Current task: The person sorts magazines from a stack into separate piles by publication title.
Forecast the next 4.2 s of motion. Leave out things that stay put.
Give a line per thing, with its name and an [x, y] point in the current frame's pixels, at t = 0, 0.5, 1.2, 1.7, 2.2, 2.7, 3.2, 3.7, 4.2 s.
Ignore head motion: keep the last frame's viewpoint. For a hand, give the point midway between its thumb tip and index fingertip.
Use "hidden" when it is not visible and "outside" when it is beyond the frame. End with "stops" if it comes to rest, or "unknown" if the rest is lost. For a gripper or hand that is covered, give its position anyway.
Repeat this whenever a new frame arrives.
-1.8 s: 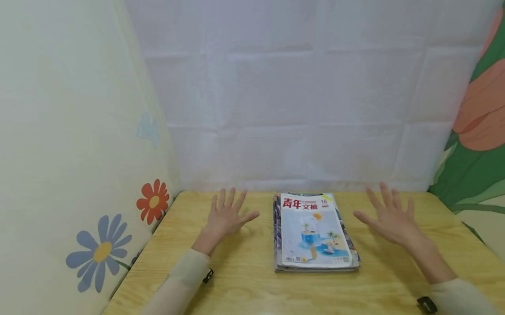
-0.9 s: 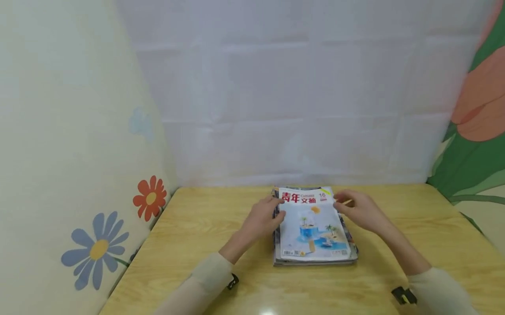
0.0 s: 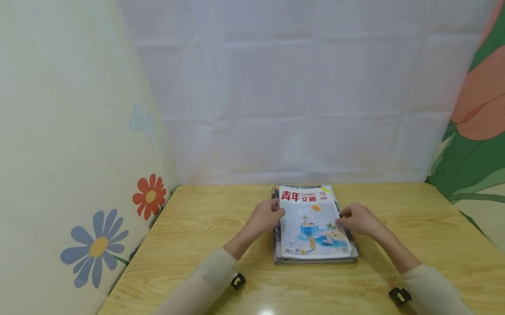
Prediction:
white magazine with red title and blue popsicle cover: [312, 220] [312, 221] [316, 226] [314, 218] [317, 215] [331, 209] [361, 209] [390, 209] [402, 209]
left hand: [265, 204] [262, 201] [270, 210] [270, 203] [269, 201] [284, 197] [316, 200] [343, 200] [354, 204]
right hand: [321, 218] [320, 216] [321, 212] [322, 210] [328, 208] [346, 210] [373, 211] [403, 211] [410, 210]

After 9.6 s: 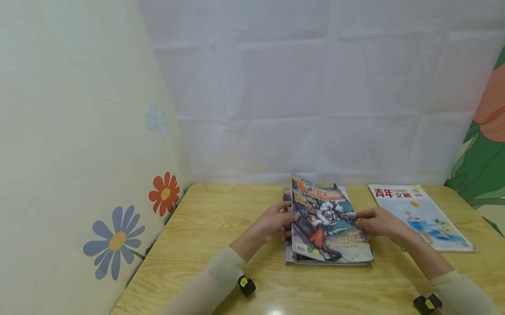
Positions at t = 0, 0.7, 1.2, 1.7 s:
comic magazine with orange title: [327, 221] [328, 212] [325, 203] [322, 204]
left hand: [278, 208] [286, 195] [279, 189] [272, 192]
right hand: [338, 217] [337, 214] [338, 204] [336, 201]

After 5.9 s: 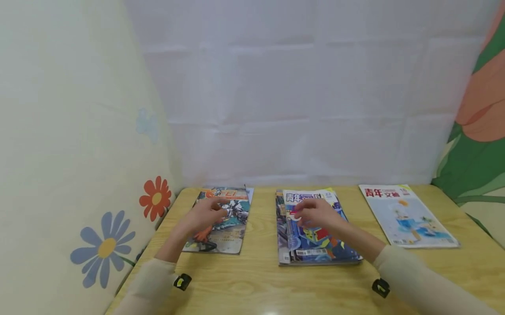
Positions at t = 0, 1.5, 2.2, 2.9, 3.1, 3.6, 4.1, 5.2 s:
purple illustrated magazine: [320, 227] [320, 224] [324, 224] [323, 208] [323, 205] [323, 205] [328, 206] [361, 205]
left hand: [214, 205] [270, 212] [279, 213] [277, 201] [276, 197] [274, 199] [279, 203] [310, 206]
right hand: [280, 210] [327, 216] [329, 214] [331, 210] [329, 207] [332, 207] [340, 209] [374, 207]

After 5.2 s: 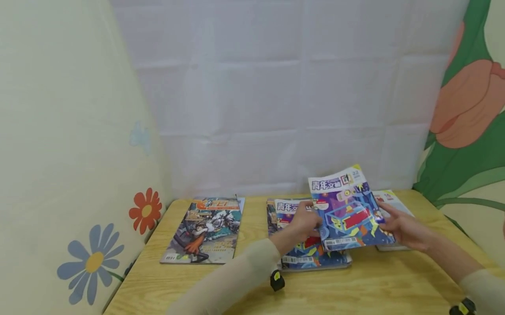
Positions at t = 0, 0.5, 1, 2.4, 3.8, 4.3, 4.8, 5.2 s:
purple illustrated magazine: [349, 209] [360, 205] [378, 205] [388, 215] stops
left hand: [301, 212] [317, 212] [337, 211] [350, 221] [281, 211] [267, 217] [261, 216] [260, 214]
right hand: [360, 211] [372, 208] [391, 209] [400, 213] [331, 210] [324, 221] [322, 226] [321, 229]

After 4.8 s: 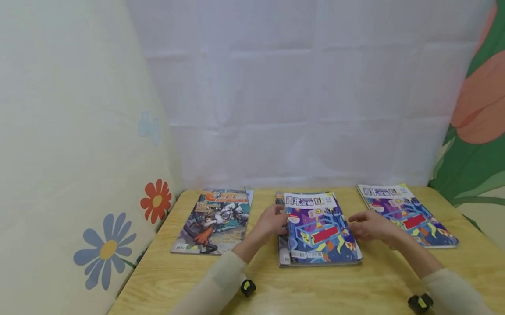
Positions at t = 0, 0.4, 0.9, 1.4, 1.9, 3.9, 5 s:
purple illustrated magazine: [319, 227] [319, 228] [320, 227] [325, 227] [326, 218] [379, 201] [407, 209]
left hand: [269, 210] [269, 208] [270, 209] [281, 215] [282, 208] [334, 205] [363, 213]
right hand: [332, 222] [330, 224] [330, 221] [331, 221] [332, 219] [389, 202] unknown

